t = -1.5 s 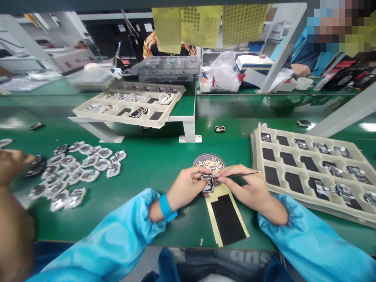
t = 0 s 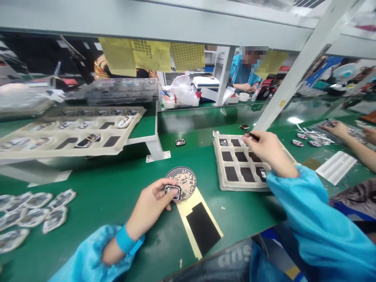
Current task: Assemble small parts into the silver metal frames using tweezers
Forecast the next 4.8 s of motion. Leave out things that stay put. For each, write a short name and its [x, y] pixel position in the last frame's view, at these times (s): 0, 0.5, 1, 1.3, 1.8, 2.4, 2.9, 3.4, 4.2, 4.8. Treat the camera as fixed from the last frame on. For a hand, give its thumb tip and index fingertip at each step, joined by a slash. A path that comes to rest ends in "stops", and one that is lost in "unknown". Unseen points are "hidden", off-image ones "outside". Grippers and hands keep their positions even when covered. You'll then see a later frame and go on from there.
black tweezers: [253, 136] [247, 136] [189, 183] [190, 180] [192, 177] [192, 180] [190, 183] [192, 179] [189, 188] [189, 176]
dark-rimmed metal frame: [172, 192] [172, 198] [167, 192] [167, 191] [171, 189] [177, 188] [177, 190] [178, 190] [178, 193] [147, 173]
small circuit board: hidden [240, 129] [173, 195] [176, 192] [178, 189] [178, 189] [178, 191] [178, 192] [180, 194] [149, 173]
left hand: [180, 190]/[176, 183] [180, 188]/[175, 190] [167, 185]/[174, 182] [172, 190]/[176, 178] [178, 194]/[178, 178] [182, 195]/[180, 180] [182, 194]/[182, 183] [182, 192]/[181, 186] [179, 195]/[182, 190] [148, 173]/[146, 173]
right hand: [242, 139]/[244, 142] [236, 142]/[237, 140] [177, 195]/[182, 197] [179, 190]/[183, 194] [181, 186]/[184, 190] [181, 191]/[183, 182] [180, 194]/[185, 192] [179, 192]/[182, 190] [184, 193]/[179, 190] [187, 179]/[185, 182]

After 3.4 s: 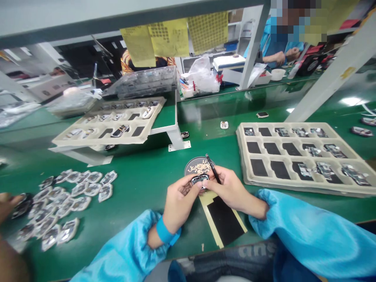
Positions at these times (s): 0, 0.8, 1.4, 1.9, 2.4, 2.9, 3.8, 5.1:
black tweezers: [214, 170] [211, 179] [211, 166] [212, 165] [223, 176] [220, 180] [220, 174] [251, 128]
dark-rimmed metal frame: [200, 181] [198, 185] [166, 163] hidden hidden hidden [106, 149] [106, 149]
dark-rimmed metal frame: [184, 135] [184, 135] hidden hidden [159, 149] [194, 187] [188, 192] [196, 188]
small circuit board: [200, 182] [201, 184] [172, 161] hidden hidden hidden hidden hidden
left hand: [204, 182]/[202, 176] [200, 185]/[204, 180] [170, 161]/[169, 161] [177, 141]/[171, 136] [165, 149]/[162, 144] [201, 175]/[206, 173] [199, 186]/[206, 180] [197, 184]/[201, 175]
right hand: [201, 183]/[204, 180] [206, 183]/[201, 181] [209, 170]/[206, 172] [208, 168]/[208, 172] [212, 187]/[215, 188] [211, 192]/[213, 191] [206, 182]/[204, 181] [248, 132]/[253, 133]

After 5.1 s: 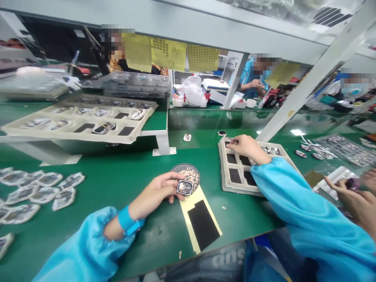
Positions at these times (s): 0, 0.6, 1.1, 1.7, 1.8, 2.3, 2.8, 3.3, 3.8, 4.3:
black tweezers: [231, 142] [207, 167] [201, 170] [200, 170] [201, 170] [199, 171] [198, 172] [195, 175] [197, 175] [194, 181]
dark-rimmed metal frame: [184, 187] [178, 187] [180, 177] [181, 175] [182, 175] [183, 176] [182, 177] [184, 179] stops
small circuit board: [228, 143] [198, 170] [184, 180] [184, 178] [184, 178] [185, 180] [185, 180] [185, 182] stops
left hand: [182, 188]/[186, 179] [186, 183]/[185, 180] [178, 174]/[182, 168] [184, 182]/[184, 168] [184, 182]/[184, 169] [188, 184]/[187, 170] [188, 185]/[187, 172] [188, 184]/[189, 175] [186, 184]/[187, 179] [182, 185]/[187, 178]
right hand: [229, 145]/[232, 146] [197, 172]/[198, 172] [188, 177]/[190, 181] [188, 174]/[191, 181] [188, 175]/[191, 181] [188, 180]/[189, 173] [188, 183]/[188, 175] [186, 184]/[186, 184] [187, 182]/[188, 176] [191, 185]/[187, 184]

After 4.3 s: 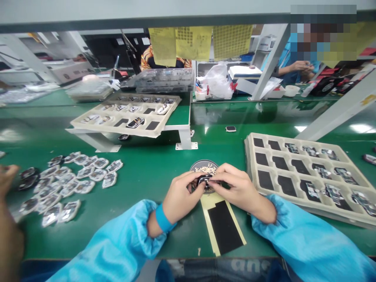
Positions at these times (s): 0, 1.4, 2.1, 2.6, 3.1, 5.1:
black tweezers: [216, 181] [231, 180] [224, 184] [234, 176] [233, 179] [297, 143]
dark-rimmed metal frame: [204, 181] hidden hidden [129, 138] stops
white-silver metal frame: [192, 132] hidden [199, 182] [199, 190] [199, 190] [198, 182]
right hand: [213, 185]/[209, 183] [218, 191]/[219, 191] [216, 195]/[216, 194] [221, 185]/[222, 184] [218, 184]/[215, 182] [291, 148]/[298, 148]

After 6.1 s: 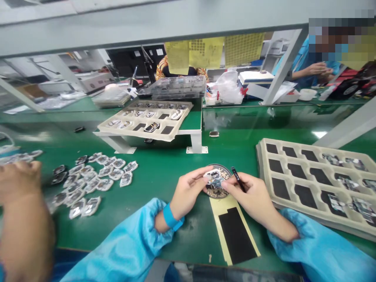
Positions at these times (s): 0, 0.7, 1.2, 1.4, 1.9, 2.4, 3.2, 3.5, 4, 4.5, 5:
black tweezers: [239, 180] [236, 181] [233, 182] [234, 180] [234, 176] [234, 175] [233, 177] [229, 179] [232, 179] [228, 187] [228, 182]
white-silver metal frame: [211, 178] [216, 175] [214, 175] [216, 179] [216, 180] [216, 180] [219, 184] [217, 184] stops
left hand: [211, 177]/[214, 167] [212, 177]/[212, 166] [210, 174]/[211, 166] [209, 176]/[215, 171] [218, 187]/[216, 171] [218, 186]/[216, 171] [217, 182]/[220, 174] [219, 189]/[218, 185] [221, 188]/[219, 184] [215, 186]/[219, 183] [216, 185]/[220, 181]
right hand: [222, 183]/[225, 187] [223, 182]/[228, 188] [221, 190]/[224, 193] [222, 185]/[222, 187] [223, 180]/[221, 182] [221, 182]/[225, 177] [221, 186]/[223, 180] [219, 187]/[219, 184] [221, 184]/[223, 186] [224, 187]/[219, 185] [223, 184]/[219, 180]

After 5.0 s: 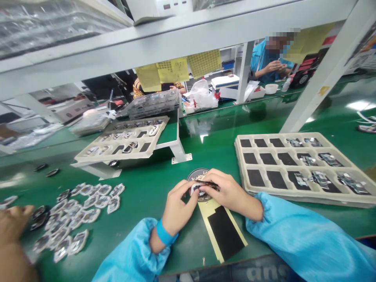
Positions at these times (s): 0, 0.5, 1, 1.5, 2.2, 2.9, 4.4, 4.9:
black tweezers: [207, 184] [209, 188] [205, 185] [205, 189] [212, 176] [214, 181] [225, 183] [222, 183]
white-silver metal frame: [197, 190] [196, 191] [194, 189] [193, 190] [163, 167] hidden hidden hidden
small circuit board: [198, 190] [197, 191] [195, 189] [195, 190] [164, 167] hidden hidden hidden
left hand: [197, 190]/[202, 185] [197, 191]/[202, 183] [193, 189]/[198, 183] [194, 190]/[198, 183] [161, 167]/[162, 163] [168, 146]/[167, 145] [205, 189]/[204, 183] [204, 187]/[204, 183]
right hand: [203, 187]/[199, 184] [203, 191]/[198, 188] [202, 188]/[199, 187] [201, 190]/[196, 187] [207, 177]/[205, 177] [206, 191]/[208, 190] [213, 189]/[210, 188] [211, 188]/[207, 187]

